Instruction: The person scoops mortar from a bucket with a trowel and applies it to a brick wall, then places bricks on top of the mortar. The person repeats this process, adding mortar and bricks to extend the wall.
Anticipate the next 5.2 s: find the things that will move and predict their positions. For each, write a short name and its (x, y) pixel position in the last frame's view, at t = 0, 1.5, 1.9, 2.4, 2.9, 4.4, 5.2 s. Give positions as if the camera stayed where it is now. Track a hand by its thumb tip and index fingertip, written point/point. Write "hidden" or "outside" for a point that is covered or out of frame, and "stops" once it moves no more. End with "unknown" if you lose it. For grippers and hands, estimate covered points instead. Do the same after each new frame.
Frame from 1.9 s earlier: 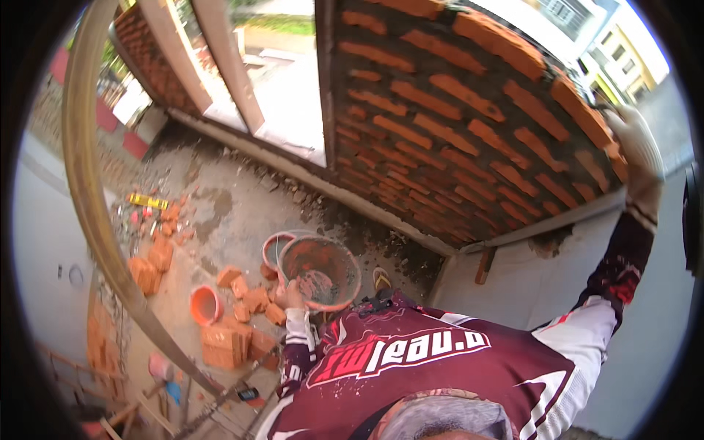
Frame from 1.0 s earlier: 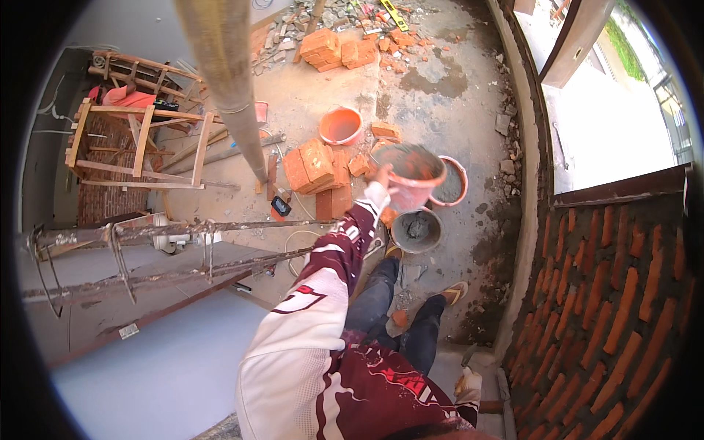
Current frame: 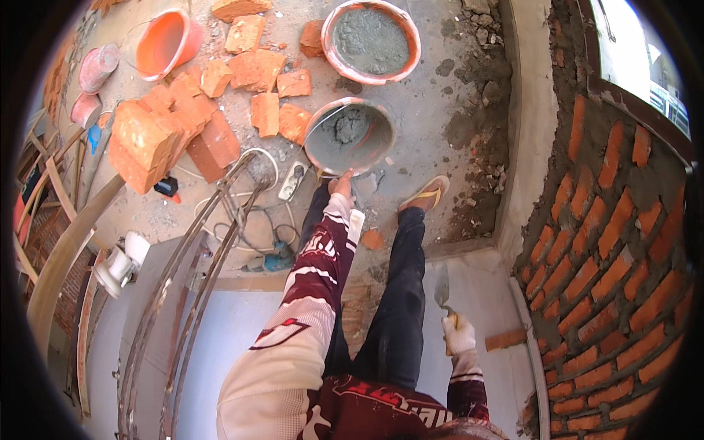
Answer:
grey-coated pink mortar bucket: (350, 137) (357, 129) (358, 126) (363, 129) (362, 130) (368, 128) (371, 131)
wooden-handled trowel: (444, 299) (392, 69) (379, 74) (378, 81) (371, 113) (372, 78) (380, 54)
left hand: (349, 168)/(342, 174) (343, 152)/(354, 156) (348, 155)/(352, 156) (355, 155)/(365, 157) (359, 156)/(368, 157) (369, 154)/(374, 162) (371, 159)/(375, 164)
right hand: (445, 318)/(449, 317) (402, 77)/(406, 76) (392, 80)/(396, 79) (396, 91)/(395, 84) (411, 127)/(396, 113) (383, 90)/(386, 83) (408, 78)/(405, 69)

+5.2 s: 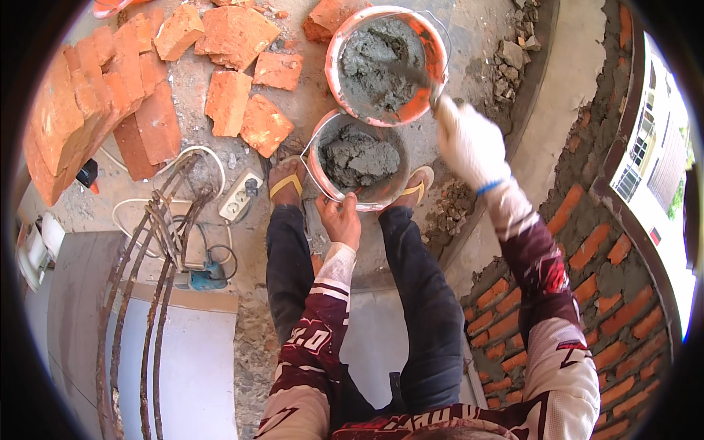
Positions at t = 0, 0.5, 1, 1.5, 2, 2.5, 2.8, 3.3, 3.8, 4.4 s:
grey-coated pink mortar bucket: (359, 159) (358, 160) (359, 161) (359, 160) (355, 168) (360, 164) (360, 163) (383, 166) (394, 138) (384, 136)
orange mortar bucket: (386, 66) (386, 66) (386, 66) (386, 66) (386, 66) (394, 57) (430, 18) (453, 39) stops
wooden-handled trowel: (419, 78) (400, 66) (387, 96) (393, 103) (453, 72) outside outside (471, 152) (452, 129) (381, 159)
left hand: (350, 193)/(351, 198) (354, 193)/(353, 196) (355, 193)/(353, 195) (349, 195)/(347, 198) (341, 204)/(339, 202) (352, 197)/(341, 190) (355, 195)/(349, 195) (362, 192)/(357, 189) (370, 138)/(361, 149) (352, 128)/(353, 121)
right hand: (443, 121)/(442, 108) (434, 93)/(435, 85) (393, 114)/(402, 111) (410, 131)/(413, 114) (444, 130)/(454, 113) (435, 27)/(439, 14) (479, 9)/(487, 2) (492, 189)/(494, 176) (473, 169)/(476, 160) (391, 182)/(394, 177)

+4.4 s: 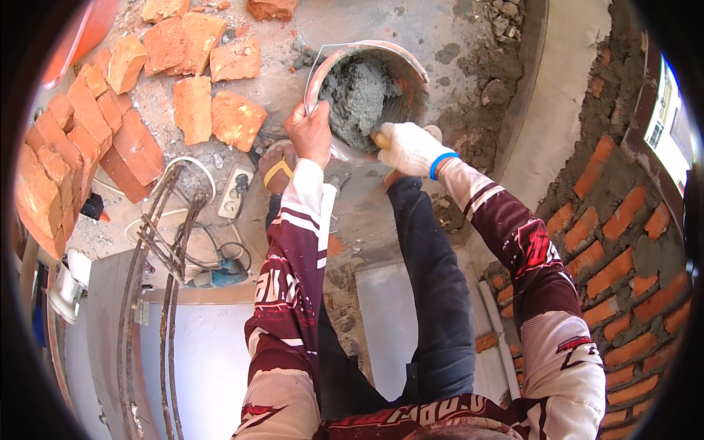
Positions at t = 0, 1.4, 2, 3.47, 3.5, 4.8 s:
grey-coated pink mortar bucket: (366, 101) (392, 91) (397, 91) (401, 96) stops
wooden-handled trowel: (371, 128) (447, 68) (430, 58) (440, 72) (439, 72) (434, 93)
left hand: (326, 100)/(327, 93) (352, 65)/(354, 70) (365, 68)/(367, 72) (380, 77)/(371, 80) (381, 76)/(374, 79) (383, 100)/(368, 112)
right hand: (385, 152)/(389, 145) (457, 107)/(459, 105) (450, 95)/(452, 89) (457, 99)/(459, 87) (452, 103)/(454, 95) (447, 132)/(455, 125)

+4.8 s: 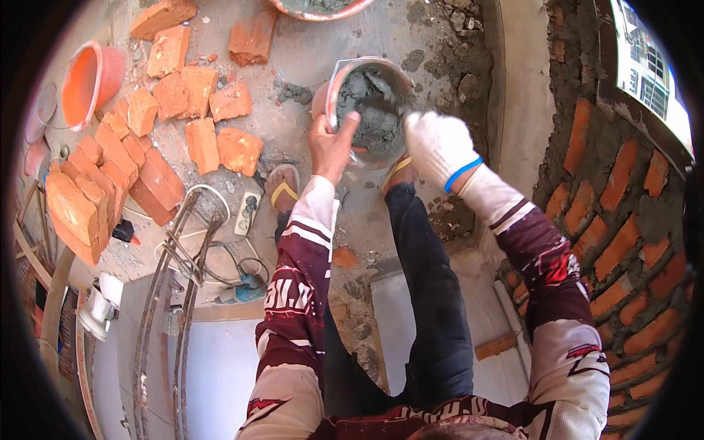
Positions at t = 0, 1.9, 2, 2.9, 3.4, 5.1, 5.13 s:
grey-coated pink mortar bucket: (365, 112) (299, 211) (288, 229) outside outside outside outside
wooden-handled trowel: (393, 101) (396, 230) (387, 263) outside outside outside outside
left hand: (350, 116)/(341, 129) (268, 231)/(254, 206) (240, 249)/(228, 226) outside unknown
right hand: (411, 134)/(419, 126) (415, 266)/(431, 250) (406, 301)/(421, 279) outside outside/(542, 431) outside outside

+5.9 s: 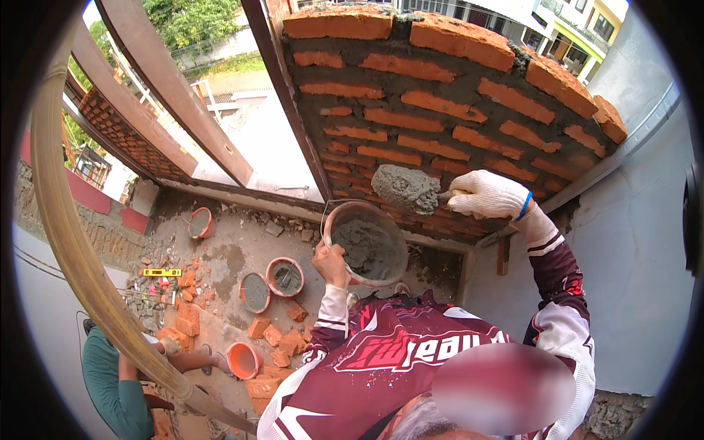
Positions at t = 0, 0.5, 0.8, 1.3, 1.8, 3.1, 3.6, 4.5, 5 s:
grey-coated pink mortar bucket: (365, 243) (321, 275) (308, 286) (303, 283) (312, 251) (363, 224) (381, 212) (339, 258) (355, 238)
wooden-handled trowel: (422, 194) outside outside outside (339, 205) (370, 253) (424, 163) (411, 69) (356, 41)
left hand: (338, 247)/(333, 238) (298, 284)/(294, 279) (290, 298)/(282, 292) (284, 295)/(279, 289) (289, 255)/(283, 248) (334, 222)/(334, 224) (343, 219)/(344, 219) (315, 263)/(315, 261) (325, 243)/(320, 232)
right hand: (455, 203)/(457, 202) (468, 1)/(481, 15) outside outside (372, 221)/(373, 209) (381, 260)/(386, 259) (459, 172)/(461, 179) (449, 116)/(453, 100) (359, 84)/(370, 76)

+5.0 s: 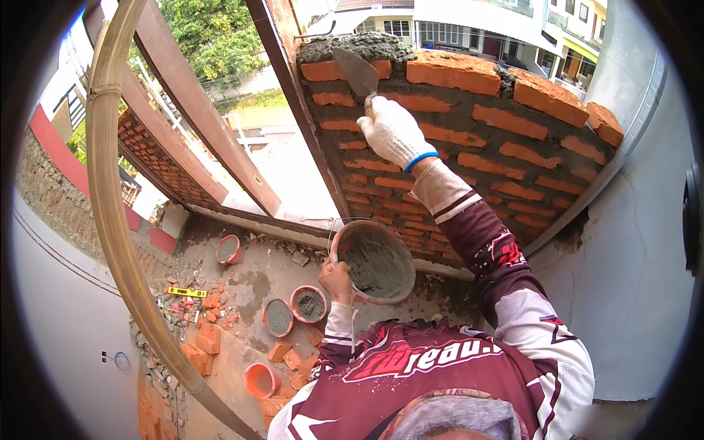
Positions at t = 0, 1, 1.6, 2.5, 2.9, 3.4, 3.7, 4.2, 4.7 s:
grey-coated pink mortar bucket: (372, 262) (382, 256) (392, 255) (397, 247) (403, 252) (408, 234) (397, 243) (381, 258) (385, 252)
wooden-handled trowel: (362, 82) (398, 232) (397, 251) (422, 242) (407, 280) (434, 226) (451, 71) (487, 34) (499, 101)
left hand: (344, 266)/(340, 256) (355, 249)/(355, 252) (366, 245)/(368, 244) (382, 242)/(387, 237) (376, 244)/(377, 245) (370, 234)/(372, 231) (363, 247)/(364, 244) (353, 260)/(354, 257) (355, 253)/(352, 244)
right hand: (367, 120)/(377, 113) (411, 259)/(413, 255) (422, 259)/(424, 257) (432, 258)/(435, 252) (418, 284)/(421, 287) (456, 226)/(461, 236) (483, 79)/(487, 94) (511, 71)/(517, 63) (495, 142)/(493, 141)

